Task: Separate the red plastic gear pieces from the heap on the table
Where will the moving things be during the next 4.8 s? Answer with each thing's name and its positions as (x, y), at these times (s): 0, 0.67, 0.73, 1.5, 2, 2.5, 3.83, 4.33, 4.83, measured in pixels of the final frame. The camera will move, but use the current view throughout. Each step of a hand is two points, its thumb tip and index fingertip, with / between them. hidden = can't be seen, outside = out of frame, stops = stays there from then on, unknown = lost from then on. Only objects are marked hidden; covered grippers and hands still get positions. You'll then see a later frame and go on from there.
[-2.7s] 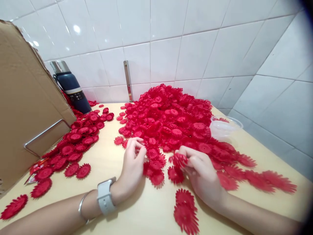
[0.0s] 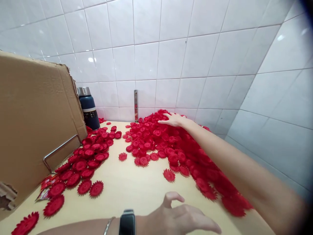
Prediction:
small stack of red gear pieces: hidden hidden hidden hidden hidden (182, 184) (186, 201) stops
right hand: (167, 121)/(167, 118) (125, 164)/(127, 162) (132, 161)/(133, 158) (101, 161)/(101, 157) (179, 163)/(179, 153) (189, 199)/(185, 187) (193, 210)/(187, 204) (192, 211)/(185, 203) (195, 211)/(184, 200)

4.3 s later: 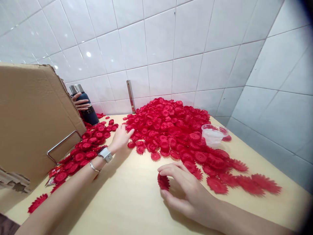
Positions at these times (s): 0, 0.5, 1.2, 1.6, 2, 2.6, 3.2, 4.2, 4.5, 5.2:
small stack of red gear pieces: (163, 182) (163, 182) (170, 169) (168, 172) (168, 176) (165, 169) (165, 175) (167, 175) (168, 176) (164, 174)
left hand: (132, 131)/(131, 127) (140, 123)/(139, 120) (172, 174)/(173, 173) (170, 175)/(174, 167) (170, 178)/(176, 174) (168, 173)/(170, 169) (170, 179)/(170, 178) (170, 178)/(164, 157) (170, 179)/(166, 159) (169, 178)/(168, 159)
right hand: (169, 189)/(161, 182) (171, 189)/(160, 180) (170, 180)/(168, 160) (165, 180)/(160, 165) (169, 177)/(163, 175) (164, 183)/(164, 154) (165, 184)/(164, 159) (169, 178)/(161, 168) (173, 176)/(165, 171) (166, 191)/(161, 158)

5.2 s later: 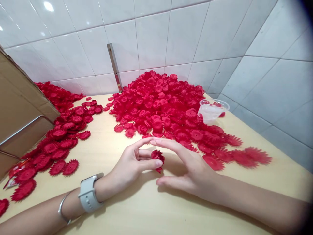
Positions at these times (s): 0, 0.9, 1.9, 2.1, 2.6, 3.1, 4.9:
small stack of red gear pieces: (157, 160) (164, 164) (164, 163) (164, 163) (161, 158) (161, 154) hidden
left hand: (164, 165)/(162, 142) (166, 168)/(157, 141) (166, 168)/(161, 142) (166, 168)/(160, 143) (164, 164)/(160, 144) (163, 164)/(155, 137) unknown
right hand: (160, 179)/(154, 142) (168, 165)/(153, 156) (165, 167)/(156, 151) (169, 163)/(158, 159) (159, 176)/(155, 143) (162, 160)/(163, 139) unknown

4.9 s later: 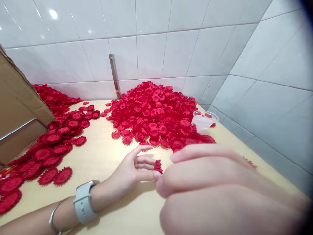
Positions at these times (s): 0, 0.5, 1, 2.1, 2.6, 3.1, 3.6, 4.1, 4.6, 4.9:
small stack of red gear pieces: hidden hidden (154, 160) hidden hidden (162, 191) (155, 161) (160, 167) (151, 162) (151, 162)

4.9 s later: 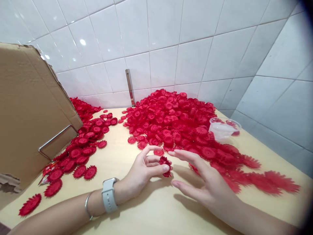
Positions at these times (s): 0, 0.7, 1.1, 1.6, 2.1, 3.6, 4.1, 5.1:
small stack of red gear pieces: (165, 166) (176, 178) (167, 170) (176, 179) (168, 171) (179, 176) (172, 166) (178, 178)
left hand: (172, 170)/(164, 152) (177, 181)/(171, 157) (173, 173)/(168, 155) (178, 183)/(171, 156) (174, 175)/(168, 155) (181, 182)/(182, 170) (177, 175)/(178, 163) (180, 181)/(185, 177)
right hand: (176, 178)/(174, 153) (182, 178)/(171, 169) (174, 187)/(169, 152) (182, 180)/(168, 167) (173, 185)/(170, 152) (181, 178)/(174, 176) (173, 187)/(171, 156) (182, 181)/(166, 170)

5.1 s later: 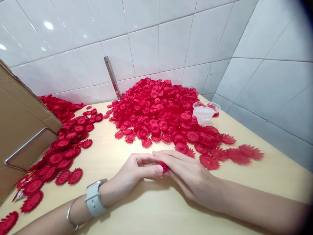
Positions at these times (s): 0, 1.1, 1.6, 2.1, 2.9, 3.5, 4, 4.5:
small stack of red gear pieces: (163, 168) (165, 172) (160, 165) (167, 175) (157, 164) (165, 168) (168, 167) (161, 163)
left hand: (165, 171)/(170, 166) (167, 174)/(170, 174) (165, 171)/(166, 169) (169, 181)/(173, 175) (163, 167)/(164, 169) (166, 176)/(168, 162) (165, 167)/(165, 159) (161, 163)/(159, 164)
right hand: (167, 170)/(151, 163) (165, 171)/(155, 170) (159, 185)/(155, 146) (163, 175)/(153, 164) (161, 183)/(156, 146) (161, 175)/(155, 161) (169, 173)/(155, 152) (163, 170)/(156, 169)

